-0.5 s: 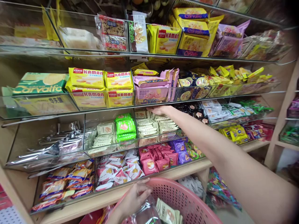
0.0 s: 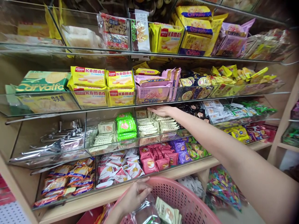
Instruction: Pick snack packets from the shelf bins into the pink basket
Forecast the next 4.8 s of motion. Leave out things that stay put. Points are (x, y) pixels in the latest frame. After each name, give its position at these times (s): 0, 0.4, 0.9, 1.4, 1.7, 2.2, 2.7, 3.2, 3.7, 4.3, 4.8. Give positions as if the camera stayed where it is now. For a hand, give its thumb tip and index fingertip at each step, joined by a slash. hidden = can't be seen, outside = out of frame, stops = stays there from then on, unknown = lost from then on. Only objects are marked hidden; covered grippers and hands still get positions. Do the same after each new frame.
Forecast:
pink perforated plastic basket: hidden hidden (166, 206) (167, 207) (167, 208) (167, 207) (168, 209) (168, 210) (168, 210) (170, 213) outside
pale green snack packet: hidden hidden hidden hidden hidden hidden hidden (160, 113) (162, 115) (167, 122) (178, 216)
right hand: (147, 108)/(148, 105) (143, 107)/(150, 107) (145, 109)/(150, 105) (149, 114)/(149, 111) (149, 115)/(156, 114) (153, 115)/(158, 110) (157, 123)/(157, 109) (161, 129)/(159, 111) (167, 116)/(165, 116) (174, 126)/(168, 122) (194, 215)/(187, 215)

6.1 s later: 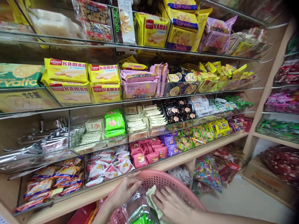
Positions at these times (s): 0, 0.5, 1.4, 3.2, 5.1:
pink perforated plastic basket: (153, 202) (154, 205) (154, 203) (152, 195) (154, 194)
pale green snack packet: (152, 195) (152, 196) (152, 199) (158, 198) (158, 198)
left hand: (143, 182)/(142, 193) (143, 182)/(143, 192) (143, 182)/(142, 193) (143, 183)/(141, 195) (142, 181)/(135, 192)
right hand: (157, 215)/(152, 196) (160, 215)/(154, 197) (166, 214)/(149, 187) (129, 103)/(134, 104) unknown

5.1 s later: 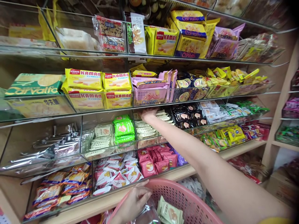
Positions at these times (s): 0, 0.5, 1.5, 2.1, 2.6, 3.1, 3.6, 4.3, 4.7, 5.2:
pink perforated plastic basket: (166, 207) (166, 209) (168, 209) (167, 210) (170, 213) (170, 215) (172, 221) (172, 222) (172, 223) outside
pale green snack packet: hidden hidden hidden hidden (149, 125) (148, 127) (148, 126) (147, 124) (172, 160) (165, 201)
left hand: (153, 192)/(145, 203) (153, 192)/(145, 205) (153, 192)/(152, 205) (154, 193)/(151, 207) (154, 193)/(151, 208) (154, 193)/(149, 208) (154, 193)/(154, 205) stops

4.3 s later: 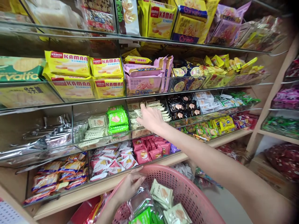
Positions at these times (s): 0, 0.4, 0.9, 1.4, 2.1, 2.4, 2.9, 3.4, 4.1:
pink perforated plastic basket: (162, 200) (162, 200) (160, 202) (157, 195) (157, 190) stops
pale green snack packet: (140, 114) (161, 147) (156, 183) (155, 182) (160, 183) stops
left hand: (146, 177)/(147, 187) (146, 177)/(146, 187) (146, 177)/(148, 186) (147, 177)/(148, 186) (147, 178)/(150, 180) (147, 177)/(151, 180) (147, 178)/(150, 182) (147, 177)/(150, 183) (146, 177)/(150, 180)
right hand: (140, 116)/(142, 110) (163, 153)/(159, 137) (161, 193)/(153, 179) (158, 193)/(152, 176) (155, 179)/(153, 167) (167, 126)/(162, 124) (161, 112)/(157, 111) (161, 108)/(159, 108) (157, 110)/(152, 106)

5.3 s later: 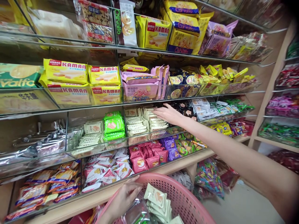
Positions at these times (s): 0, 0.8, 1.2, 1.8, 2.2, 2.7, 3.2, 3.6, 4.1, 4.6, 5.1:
pink perforated plastic basket: (156, 205) (158, 205) (158, 206) (158, 206) (158, 207) (158, 206) (156, 204) (157, 206) (158, 207) (158, 209) (159, 212)
left hand: (143, 188)/(147, 190) (143, 188)/(148, 189) (143, 188)/(147, 194) (144, 188)/(149, 192) (143, 188)/(148, 192) (143, 189)/(147, 193) (143, 188)/(147, 190) (143, 188)/(147, 195) (143, 188)/(146, 197) (143, 188)/(147, 192) (143, 188)/(148, 190)
right hand: (157, 116)/(152, 113) (160, 129)/(160, 126) (159, 128)/(157, 126) (157, 129)/(155, 124) (156, 128)/(155, 122) (157, 128)/(156, 124) (154, 109)/(150, 109) (155, 114)/(154, 114) (154, 113)/(152, 112) stops

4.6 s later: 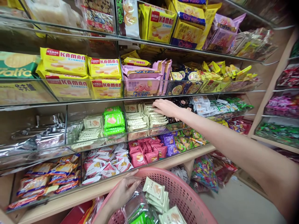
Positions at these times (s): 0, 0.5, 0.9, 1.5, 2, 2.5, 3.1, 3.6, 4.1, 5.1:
pink perforated plastic basket: (156, 201) (157, 203) (157, 208) (156, 207) (152, 202) (150, 198) (151, 193) (152, 193) (151, 196) (149, 197)
pale green snack packet: hidden (150, 108) (151, 109) (152, 179) (151, 181) (149, 183) (148, 183) (150, 188) stops
left hand: (142, 182)/(146, 185) (142, 182)/(146, 184) (142, 182)/(146, 186) (142, 182)/(145, 189) (142, 181)/(146, 188) (142, 182)/(147, 184) (142, 182)/(145, 188) (137, 176)/(138, 181) (117, 184)/(116, 173) (113, 189)/(113, 186)
right hand: (154, 110)/(153, 108) (154, 110)/(152, 108) (153, 108)/(152, 106) (154, 176)/(152, 177) (155, 179)/(150, 176) (154, 180)/(150, 178) (145, 192)/(147, 183) (153, 169)/(155, 173) (151, 171)/(154, 176) (150, 109)/(149, 108)

